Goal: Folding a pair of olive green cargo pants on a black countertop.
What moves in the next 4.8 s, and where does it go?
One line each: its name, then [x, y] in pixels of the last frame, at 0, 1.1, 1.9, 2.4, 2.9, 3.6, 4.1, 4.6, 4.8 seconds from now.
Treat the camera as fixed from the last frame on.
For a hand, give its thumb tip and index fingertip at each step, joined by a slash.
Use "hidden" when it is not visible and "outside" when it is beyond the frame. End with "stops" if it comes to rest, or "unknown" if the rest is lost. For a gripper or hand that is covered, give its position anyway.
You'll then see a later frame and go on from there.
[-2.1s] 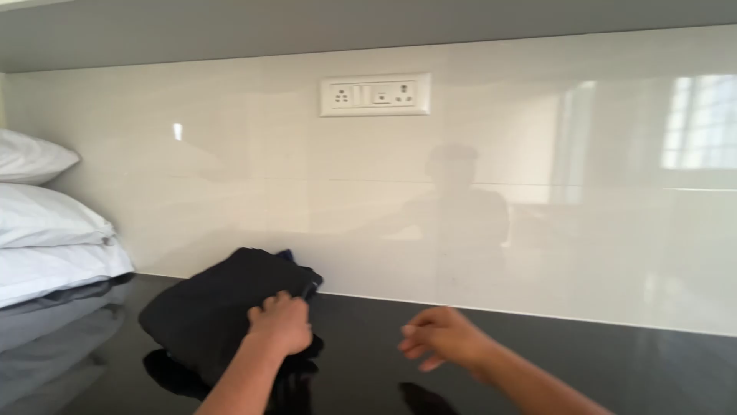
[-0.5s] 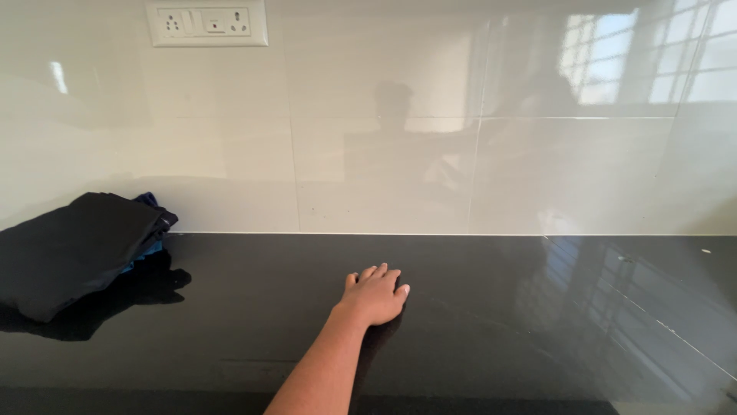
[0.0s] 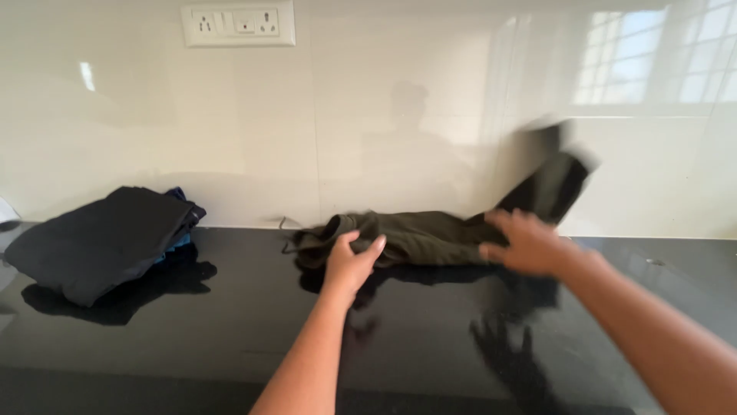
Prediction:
olive green cargo pants: [443, 236] [471, 282] [477, 294] [477, 296] [482, 312] [482, 281] [456, 269] [479, 285] [479, 286]
left hand: [385, 236]/[351, 226] [299, 269]/[295, 273] [330, 260]/[336, 245] [328, 267]/[313, 258] [343, 284]/[336, 274] [330, 258]/[333, 241] [319, 220]/[339, 195] [334, 229]/[307, 244] [326, 268]/[317, 266]
right hand: [484, 251]/[492, 216] [492, 312]/[497, 280] [537, 253]/[538, 255] [591, 255]/[598, 255] [509, 299]/[472, 258] [517, 264]/[523, 264] [474, 302]/[468, 264] [494, 294]/[499, 282] [496, 294]/[509, 289]

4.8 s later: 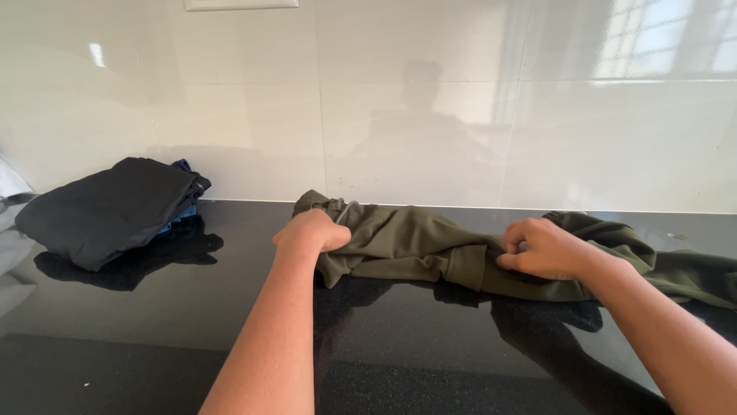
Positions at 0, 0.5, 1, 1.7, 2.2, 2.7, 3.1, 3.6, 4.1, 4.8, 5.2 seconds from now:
olive green cargo pants: [489, 256] [483, 258] [460, 249] [459, 235] [457, 269] [490, 262] [492, 249] [492, 257] [480, 257] [495, 259] [490, 256]
left hand: [330, 237]/[322, 235] [349, 235]/[309, 192] [299, 178]/[286, 180] [330, 192]/[309, 184] [321, 199]/[322, 207] [345, 251]/[330, 224] [308, 242]/[320, 204] [303, 207]/[286, 206] [321, 251]/[309, 219] [345, 280]/[318, 232] [320, 214]/[312, 213]
right hand: [507, 264]/[520, 260] [495, 257]/[476, 227] [495, 235]/[504, 234] [507, 243]/[502, 230] [470, 276]/[502, 287] [555, 245]/[620, 206] [642, 209]/[707, 189] [636, 252]/[663, 253] [517, 272]/[509, 241] [517, 250]/[534, 254] [467, 280]/[468, 256]

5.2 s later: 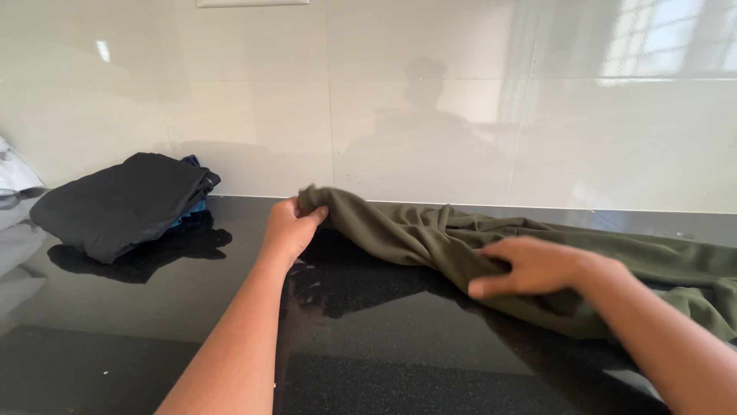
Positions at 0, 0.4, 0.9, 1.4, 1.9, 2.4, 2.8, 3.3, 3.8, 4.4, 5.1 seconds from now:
olive green cargo pants: [495, 250] [485, 230] [480, 253] [478, 257] [462, 264] [448, 260] [447, 263] [444, 262] [429, 260] [404, 258] [401, 258]
left hand: [324, 208]/[316, 207] [310, 187]/[302, 191] [343, 246]/[323, 241] [312, 230]/[287, 227] [326, 234]/[320, 220] [313, 245]/[297, 229] [381, 259]/[379, 248] [363, 247]/[360, 252] [335, 253]/[338, 243] [309, 246]/[303, 239] [362, 248]/[346, 240]
right hand: [473, 274]/[473, 250] [489, 216]/[514, 241] [482, 236]/[508, 263] [512, 252]/[512, 242] [514, 250]/[542, 257] [527, 261]/[526, 246] [552, 203]/[548, 196] [564, 251]/[552, 241] [596, 236]/[591, 223] [646, 198]/[634, 195] [635, 237]/[640, 233]

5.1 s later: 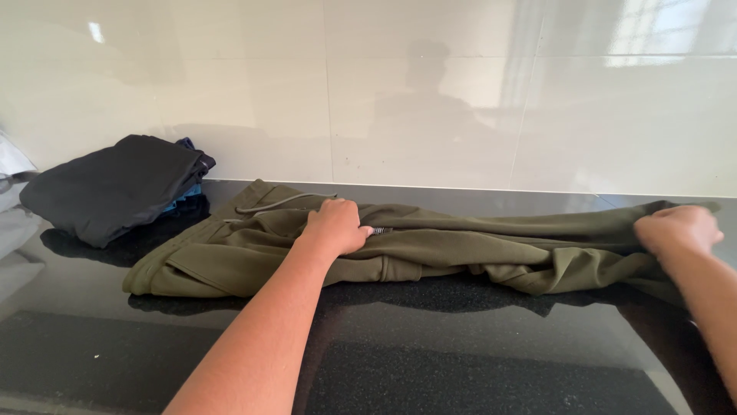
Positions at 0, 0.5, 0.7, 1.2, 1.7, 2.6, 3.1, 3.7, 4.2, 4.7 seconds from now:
olive green cargo pants: [409, 243] [409, 242] [409, 244] [407, 246] [398, 242] [396, 251] [390, 250] [396, 251] [404, 245] [403, 242]
left hand: [370, 233]/[353, 224] [363, 201]/[349, 171] [372, 228]/[366, 207] [351, 237]/[373, 216] [352, 226]/[341, 207] [371, 229]/[350, 236] [364, 228]/[341, 215] [425, 274]/[409, 251] [419, 245]/[400, 238] [398, 221]/[385, 226]
right hand: [650, 225]/[655, 221] [624, 233]/[649, 177] [599, 243]/[562, 212] [614, 220]/[636, 220] [616, 206]/[621, 199] [610, 224]/[606, 219] [575, 237]/[589, 224] [550, 290]/[531, 269] [549, 237]/[575, 248] [549, 221]/[558, 232]

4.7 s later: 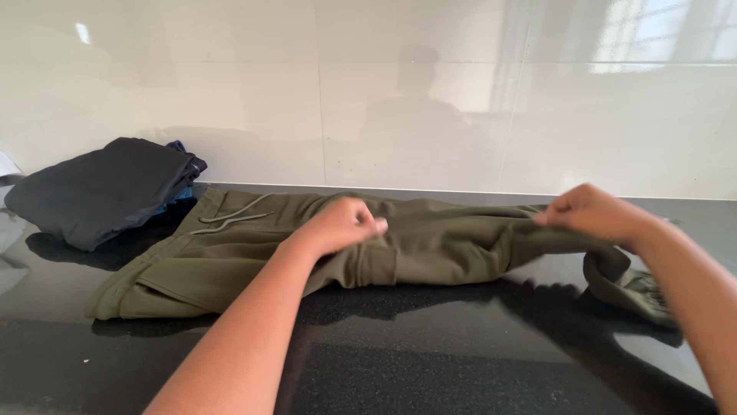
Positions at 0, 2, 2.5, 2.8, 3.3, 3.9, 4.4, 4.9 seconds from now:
left hand: [386, 222]/[373, 227] [378, 264]/[394, 242] [389, 229]/[388, 211] [420, 228]/[373, 225] [362, 229]/[365, 217] [370, 260]/[384, 232] [311, 244]/[305, 250] [331, 261]/[315, 227]
right hand: [533, 220]/[542, 232] [676, 222]/[683, 217] [664, 235]/[683, 216] [582, 228]/[596, 228] [558, 252]/[564, 223] [576, 230]/[570, 236] [548, 247]/[552, 238] [551, 252]/[546, 228]

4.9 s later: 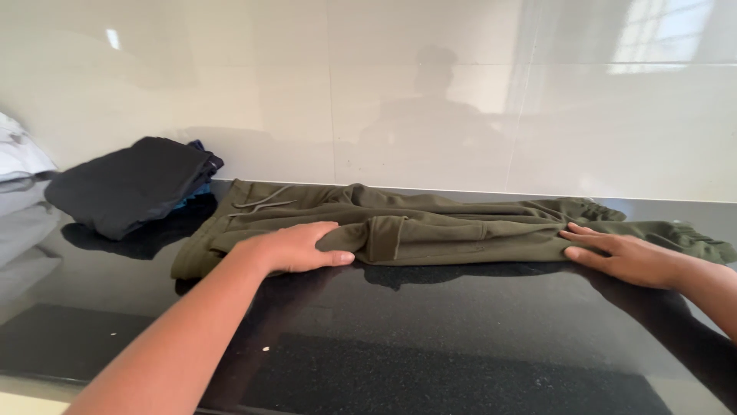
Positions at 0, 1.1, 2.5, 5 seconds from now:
olive green cargo pants: [415, 231] [408, 246] [409, 244] [412, 253]
left hand: [347, 259]/[333, 226] [405, 291]/[384, 269] [387, 291]/[377, 277] unknown
right hand: [570, 256]/[566, 232] [544, 259]/[541, 241] [542, 262]/[543, 251] unknown

